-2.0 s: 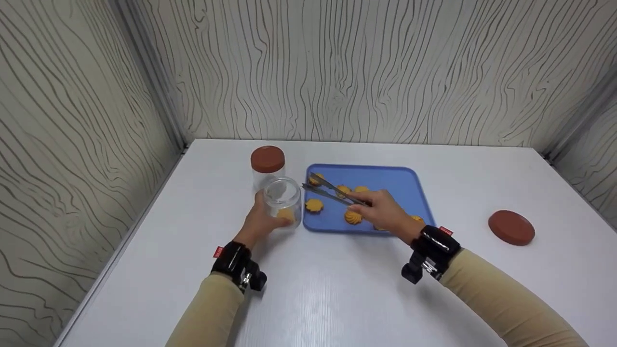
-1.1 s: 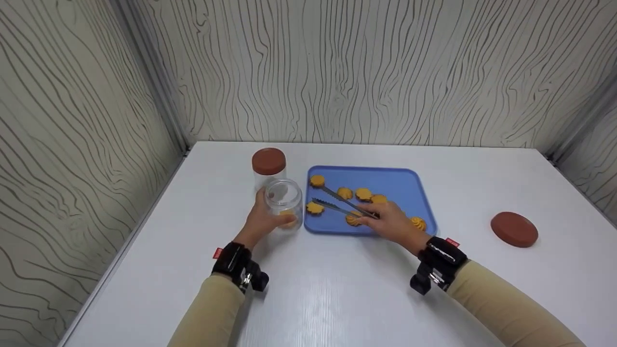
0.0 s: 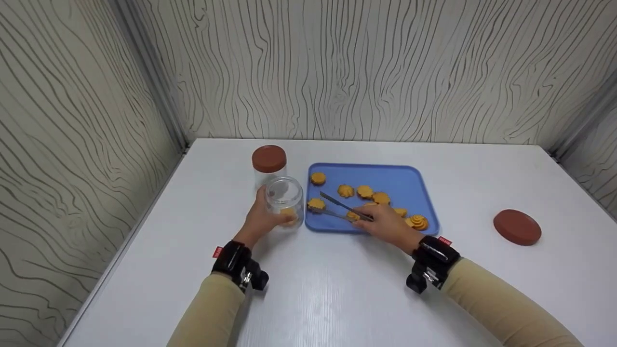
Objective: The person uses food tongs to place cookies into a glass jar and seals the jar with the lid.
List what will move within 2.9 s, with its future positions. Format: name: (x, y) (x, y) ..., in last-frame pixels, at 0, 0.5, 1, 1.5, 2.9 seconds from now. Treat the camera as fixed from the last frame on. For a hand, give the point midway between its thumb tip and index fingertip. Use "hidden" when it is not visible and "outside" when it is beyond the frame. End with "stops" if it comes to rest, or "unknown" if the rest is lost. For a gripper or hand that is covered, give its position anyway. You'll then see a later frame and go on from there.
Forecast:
metal food tongs: (344, 209) (342, 213) (344, 213) (353, 200) (352, 185)
scalloped golden cookie: (316, 204) (316, 204) (318, 203) (329, 191) (327, 171)
right hand: (360, 226) (356, 229) (358, 227) (370, 217) (371, 205)

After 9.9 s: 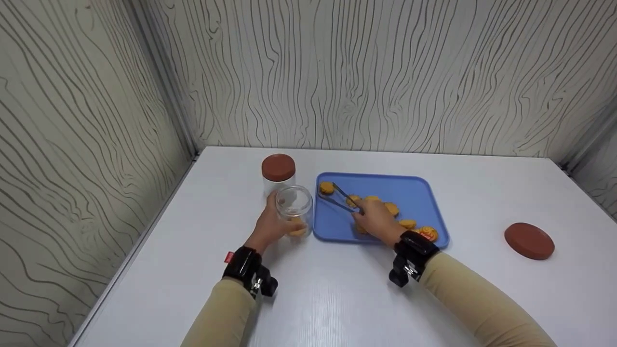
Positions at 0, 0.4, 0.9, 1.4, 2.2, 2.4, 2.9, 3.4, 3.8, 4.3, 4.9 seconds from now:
metal food tongs: (346, 201) (345, 201) (346, 202) (358, 202) (360, 198) (353, 196) (343, 200) (327, 202) (324, 202) (319, 199) (341, 200)
round golden cookie: (327, 187) (327, 187) (327, 188) (335, 185) (334, 180) (326, 179) (313, 183) (296, 186) (293, 186) (291, 203) hidden
right hand: (361, 216) (357, 218) (360, 218) (372, 217) (379, 217) (375, 217) (364, 219) (349, 220) (344, 219) (338, 217) (361, 217)

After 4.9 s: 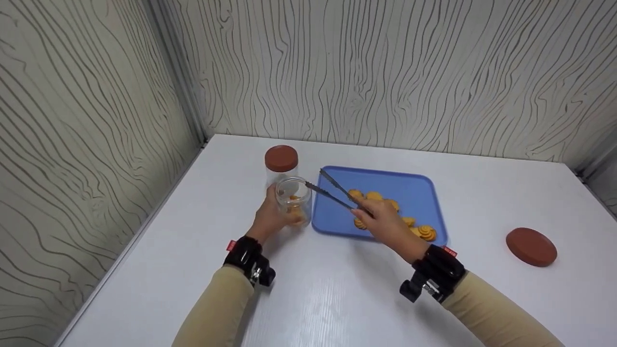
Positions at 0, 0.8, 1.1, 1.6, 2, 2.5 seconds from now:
metal food tongs: (340, 195) (370, 201) (374, 204) (375, 206) stops
right hand: (360, 213) (388, 219) (393, 223) stops

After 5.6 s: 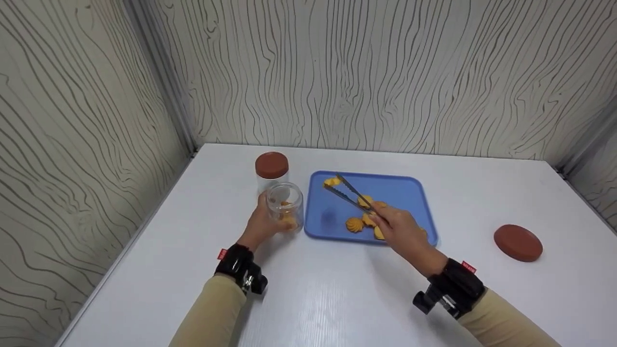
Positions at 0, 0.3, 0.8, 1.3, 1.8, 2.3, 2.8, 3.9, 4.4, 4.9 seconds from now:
metal food tongs: (358, 198) (351, 196) (337, 198) (324, 201) (316, 204) (313, 205) (328, 202) (365, 209) (368, 211) (373, 213)
swirled golden cookie: (333, 182) (326, 179) (311, 181) (297, 184) (287, 187) (285, 190) hidden hidden hidden hidden
right hand: (377, 219) (373, 218) (360, 217) (346, 220) (336, 222) (332, 222) (348, 222) (384, 229) (387, 232) (393, 234)

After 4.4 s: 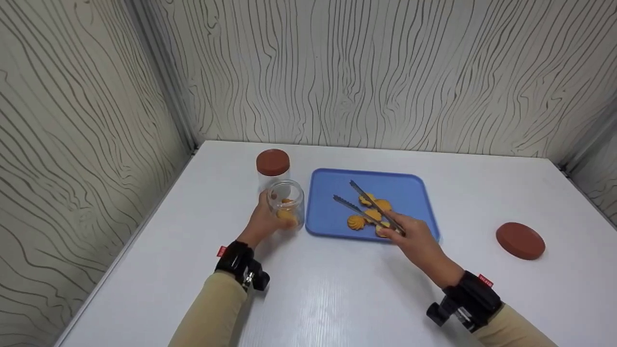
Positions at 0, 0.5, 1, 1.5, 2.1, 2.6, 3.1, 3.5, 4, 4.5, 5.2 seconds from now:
metal food tongs: (369, 208) (374, 211) (379, 214) (382, 216) (383, 222) (383, 227) (383, 231) (382, 232) (379, 232) (377, 220) (374, 212)
swirled golden cookie: (356, 222) (356, 222) (356, 222) (356, 222) (356, 222) (356, 222) (356, 222) (356, 222) (356, 219) (353, 208) (350, 198)
right hand: (388, 230) (394, 232) (397, 234) (400, 237) (402, 242) (401, 245) (399, 249) (397, 248) (394, 249) (397, 240) (395, 232)

